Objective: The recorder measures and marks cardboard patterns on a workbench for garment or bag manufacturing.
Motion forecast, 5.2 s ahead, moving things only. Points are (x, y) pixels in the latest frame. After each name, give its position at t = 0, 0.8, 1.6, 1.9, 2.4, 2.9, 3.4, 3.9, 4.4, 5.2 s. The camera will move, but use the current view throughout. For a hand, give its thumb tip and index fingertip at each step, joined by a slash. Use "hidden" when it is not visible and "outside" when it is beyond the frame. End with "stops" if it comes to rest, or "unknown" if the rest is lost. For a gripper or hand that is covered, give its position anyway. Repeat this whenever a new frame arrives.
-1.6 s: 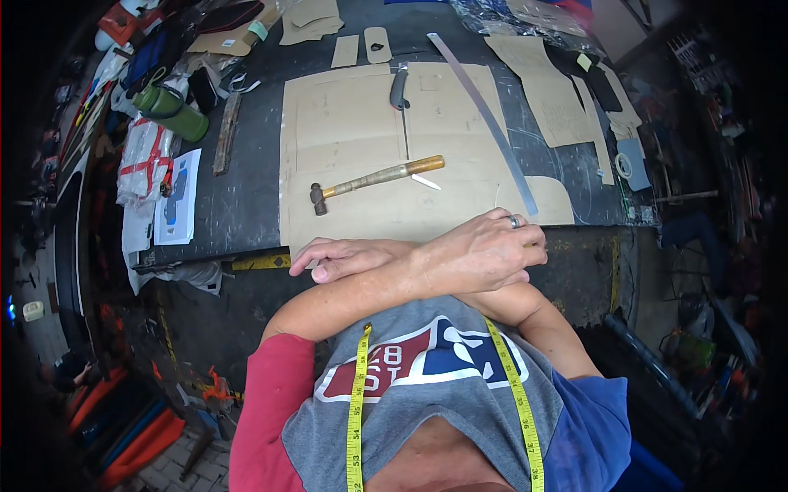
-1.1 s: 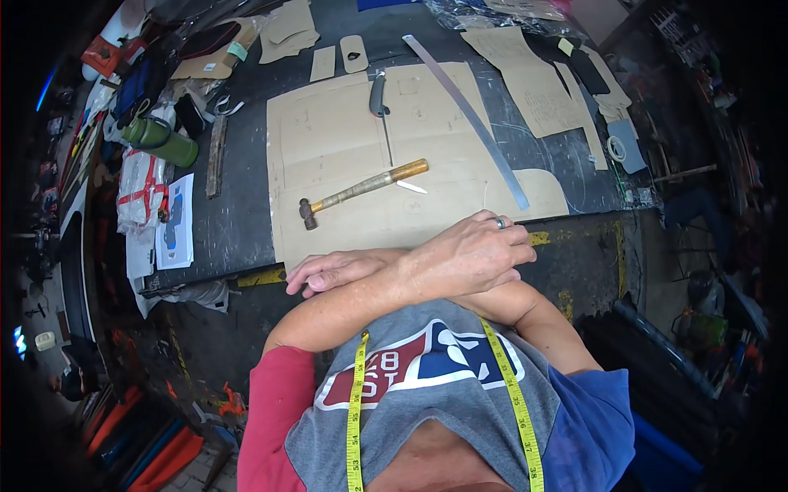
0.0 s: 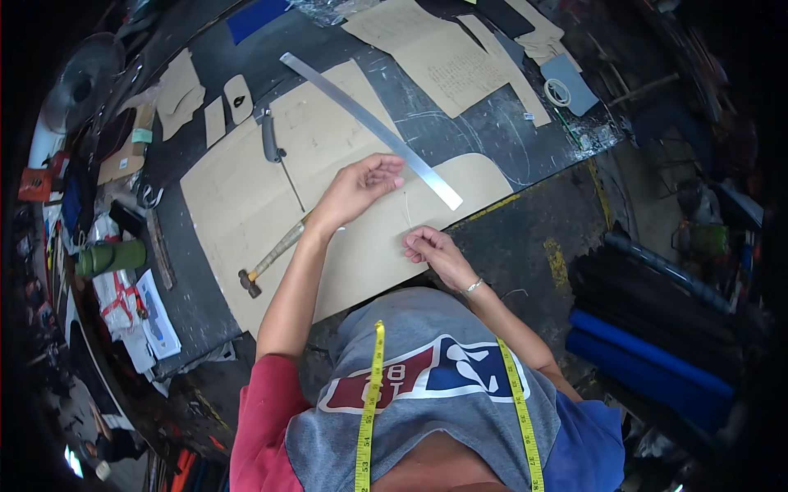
large brown paper sheet with handwritten notes: (428, 52) (428, 52) (428, 55) (426, 59) (473, 74) (472, 96) stops
small rounded square cardboard pattern: hidden hidden hidden hidden (372, 3) (372, 3) (366, 8) (373, 19) (367, 31) (369, 36)
left hand: (404, 185)/(406, 167) (411, 83)/(387, 82) (402, 73)/(378, 75) (393, 63)/(367, 65) (438, 84)/(427, 82) (376, 30)/(361, 34) (360, 21)/(337, 25) (363, 27)/(358, 26) (357, 44)/(357, 49) (356, 53)/(341, 55)
right hand: (414, 238)/(409, 243) (501, 212)/(494, 214) (539, 170)/(534, 172) (525, 170)/(520, 169) (566, 128)/(538, 134) (544, 161)/(545, 146) (533, 170)/(541, 155) (532, 169)/(541, 155) (533, 166)/(541, 154) (535, 161)/(542, 151)

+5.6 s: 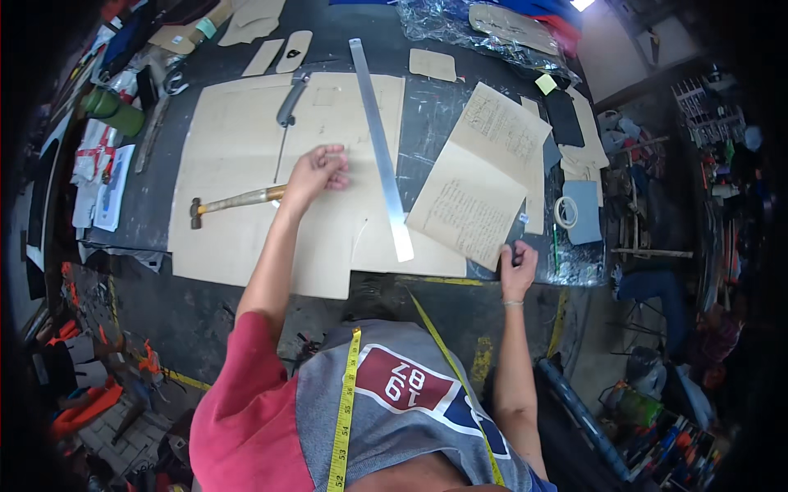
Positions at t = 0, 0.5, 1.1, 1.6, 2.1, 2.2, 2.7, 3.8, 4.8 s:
left hand: (347, 157)/(347, 149) (284, 227)/(286, 213) (258, 173)/(261, 162) (266, 167)/(269, 159) stops
right hand: (509, 248)/(521, 245) (441, 275)/(443, 273) (388, 235)/(404, 222) (382, 237)/(402, 225) (386, 240)/(407, 225) (383, 240)/(406, 226) (376, 239)/(404, 226) unknown

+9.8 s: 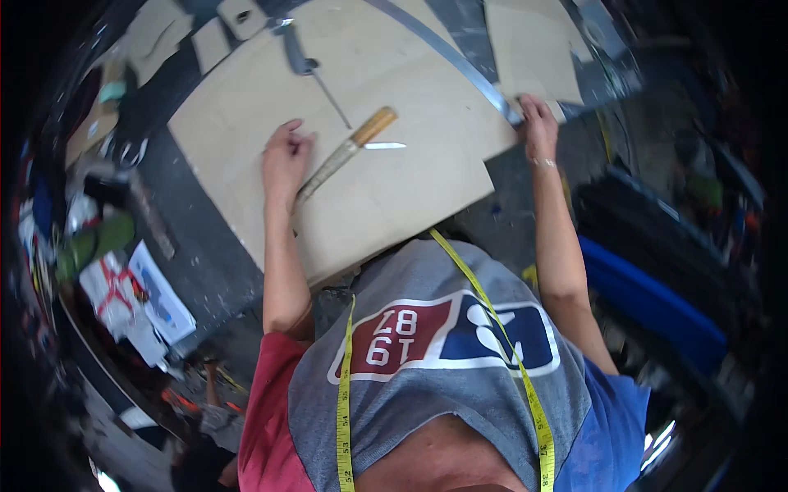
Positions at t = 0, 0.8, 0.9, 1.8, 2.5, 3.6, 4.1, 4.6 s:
cardboard strip with rounded ends: (243, 15) (256, 5) (255, 7) (230, 255) (239, 301) (239, 314) stops
left hand: (315, 139)/(303, 126) (276, 26)/(252, 24) (274, 24)/(249, 21) (213, 262)/(204, 254) (229, 274)/(220, 267) (234, 280)/(226, 271) (234, 277)/(225, 267) (250, 282)/(244, 272)
right hand: (527, 99)/(525, 97) (531, 108)/(529, 107) (531, 106)/(529, 106) (528, 92)/(524, 90) (324, 278)/(318, 272) (292, 291)/(277, 252) stops

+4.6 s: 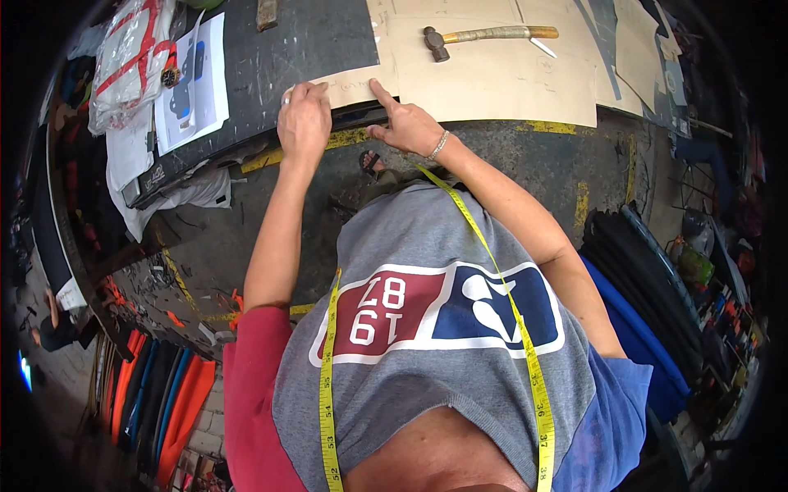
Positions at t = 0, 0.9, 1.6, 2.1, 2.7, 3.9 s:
cardboard strip with rounded ends: (345, 87) (326, 89) (324, 96) (329, 91) (331, 90) (336, 90)
yellow measuring tape: (522, 326) (602, 243) (666, 206) (499, 147) (524, 126) (459, 85)
left hand: (329, 99)/(327, 87) (362, 92)/(312, 87) (381, 93)/(347, 80) (368, 97)/(351, 87) (357, 95)/(321, 85) (363, 90)/(312, 92)
right hand: (374, 129)/(380, 80) (556, 157)/(555, 161) (726, 118)/(729, 113) (430, 104)/(418, 95) (483, 76)/(471, 70) (501, 70)/(492, 63)

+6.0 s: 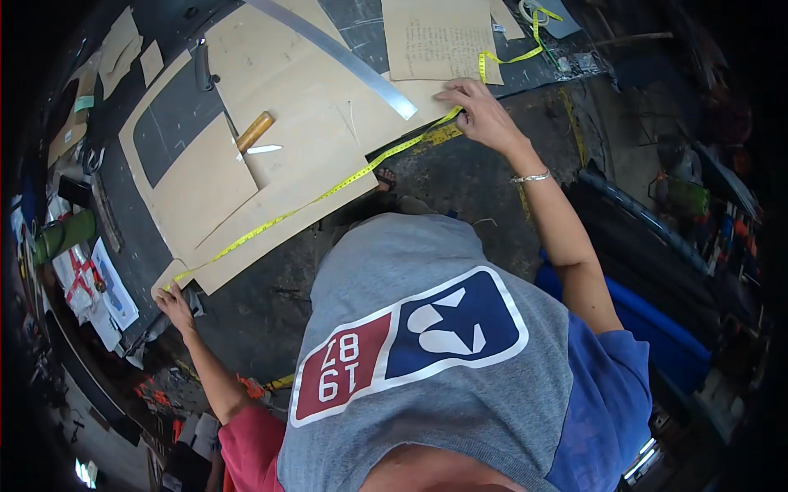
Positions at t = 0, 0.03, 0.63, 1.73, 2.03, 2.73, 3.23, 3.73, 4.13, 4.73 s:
yellow measuring tape: (339, 188) (340, 186) (334, 166) (367, 149) (372, 137) (377, 139) stops
right hand: (471, 113)/(457, 97) (472, 112)/(455, 96) (525, 82)/(521, 88) (561, 77)/(560, 76) (564, 66)/(557, 64) (557, 75)/(554, 73) (559, 76)/(555, 73) (559, 77)/(559, 76) (559, 73)/(559, 74) (567, 75)/(571, 78)

